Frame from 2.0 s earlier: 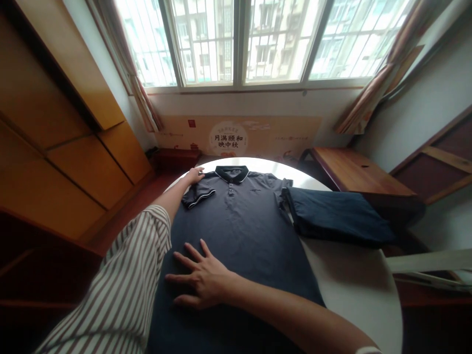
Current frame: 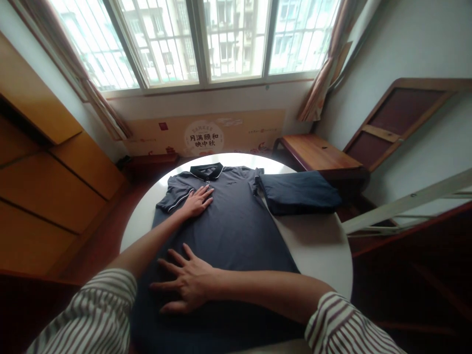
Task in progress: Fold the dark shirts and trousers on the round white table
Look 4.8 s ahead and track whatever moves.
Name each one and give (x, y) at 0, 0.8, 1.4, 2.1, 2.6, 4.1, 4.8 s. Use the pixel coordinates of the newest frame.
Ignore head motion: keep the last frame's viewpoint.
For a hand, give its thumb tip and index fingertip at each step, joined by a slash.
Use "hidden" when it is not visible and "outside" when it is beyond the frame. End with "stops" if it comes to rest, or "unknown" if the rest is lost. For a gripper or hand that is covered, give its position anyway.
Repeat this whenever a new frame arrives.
left hand: (212, 199)/(215, 190) (213, 198)/(212, 189) (213, 197)/(212, 190) (213, 197)/(212, 189) (213, 197)/(212, 190) (180, 169)/(177, 166) (193, 190)/(196, 186)
right hand: (163, 316)/(152, 288) (246, 166)/(247, 168) unknown

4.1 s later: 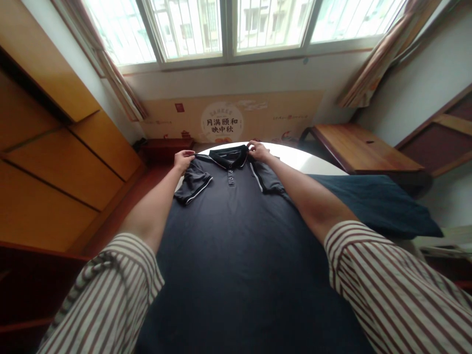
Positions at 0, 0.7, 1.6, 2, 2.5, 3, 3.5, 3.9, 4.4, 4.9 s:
dark grey polo shirt: (237, 244) (236, 245) (239, 250) (240, 257) (237, 261) (242, 266) (242, 246) (244, 243) (240, 246) (239, 248)
left hand: (197, 157)/(194, 154) (213, 186)/(216, 181) outside/(158, 349) outside outside (139, 276)/(131, 276) (196, 165)/(198, 164) (204, 161)/(202, 162) (210, 166)/(210, 168) (192, 162)/(194, 166)

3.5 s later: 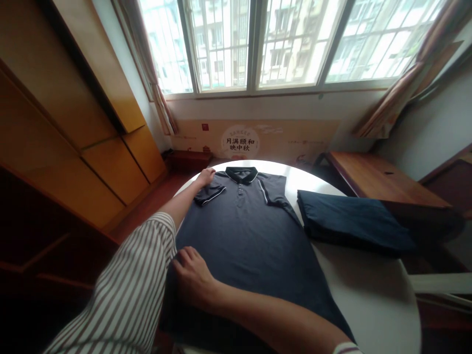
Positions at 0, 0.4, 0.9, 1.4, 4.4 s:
dark grey polo shirt: (243, 246) (245, 244) (242, 246) (240, 245) (266, 258)
left hand: (214, 174)/(215, 174) (220, 173)/(218, 173) (225, 177)/(224, 179) (211, 171)/(212, 175) (282, 188)/(282, 179)
right hand: (173, 286)/(169, 271) (168, 315)/(164, 312) (161, 326)/(161, 306) (157, 329)/(155, 306) (328, 334)/(319, 320)

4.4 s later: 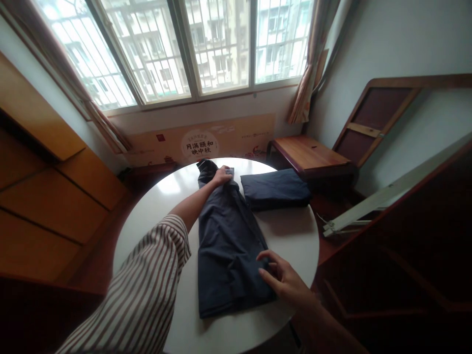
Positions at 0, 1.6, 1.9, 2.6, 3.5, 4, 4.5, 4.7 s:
left hand: (231, 178)/(229, 170) (203, 157)/(203, 161) (204, 176)/(199, 177) (210, 283)/(195, 294) (204, 252)/(206, 251) (211, 289)/(220, 263) (221, 197)/(224, 190) (217, 189)/(221, 185)
right hand: (259, 272)/(257, 267) (227, 169)/(231, 168) (223, 182)/(224, 174) (264, 246)/(264, 250) (217, 226)/(214, 223) (214, 209)/(217, 201) (197, 261)/(198, 236) unknown

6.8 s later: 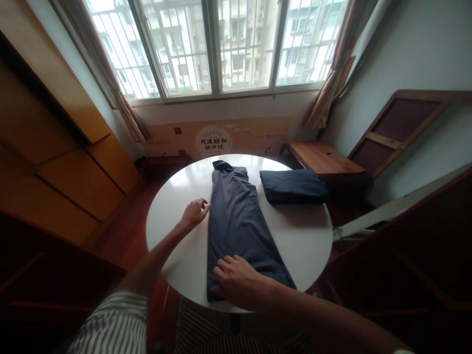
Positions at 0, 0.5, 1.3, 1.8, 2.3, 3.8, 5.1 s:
left hand: (211, 206)/(209, 208) (208, 288)/(220, 282) (201, 304)/(203, 314) (212, 294)/(211, 309) (211, 302)/(212, 315) (217, 199)/(221, 195) (217, 233)/(221, 221)
right hand: (215, 289)/(220, 281) (281, 282)/(271, 278) (291, 295)/(289, 300) (234, 304)/(242, 288) (241, 295)/(230, 284) (221, 192)/(218, 190) (234, 228)/(227, 216)

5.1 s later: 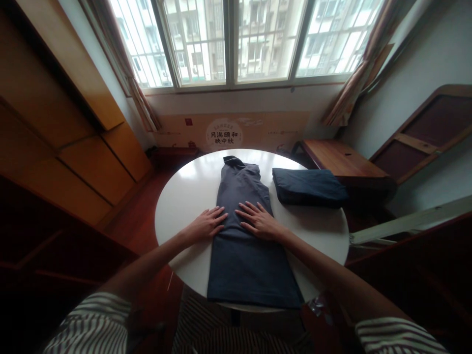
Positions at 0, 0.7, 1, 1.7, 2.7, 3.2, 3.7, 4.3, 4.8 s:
left hand: (224, 229)/(229, 217) (231, 299)/(228, 291) (229, 298)/(223, 302) (226, 198)/(232, 195) (249, 191)/(249, 182) (254, 182)/(253, 175) (254, 172)/(254, 168) (241, 207)/(244, 198) (225, 196)/(227, 188)

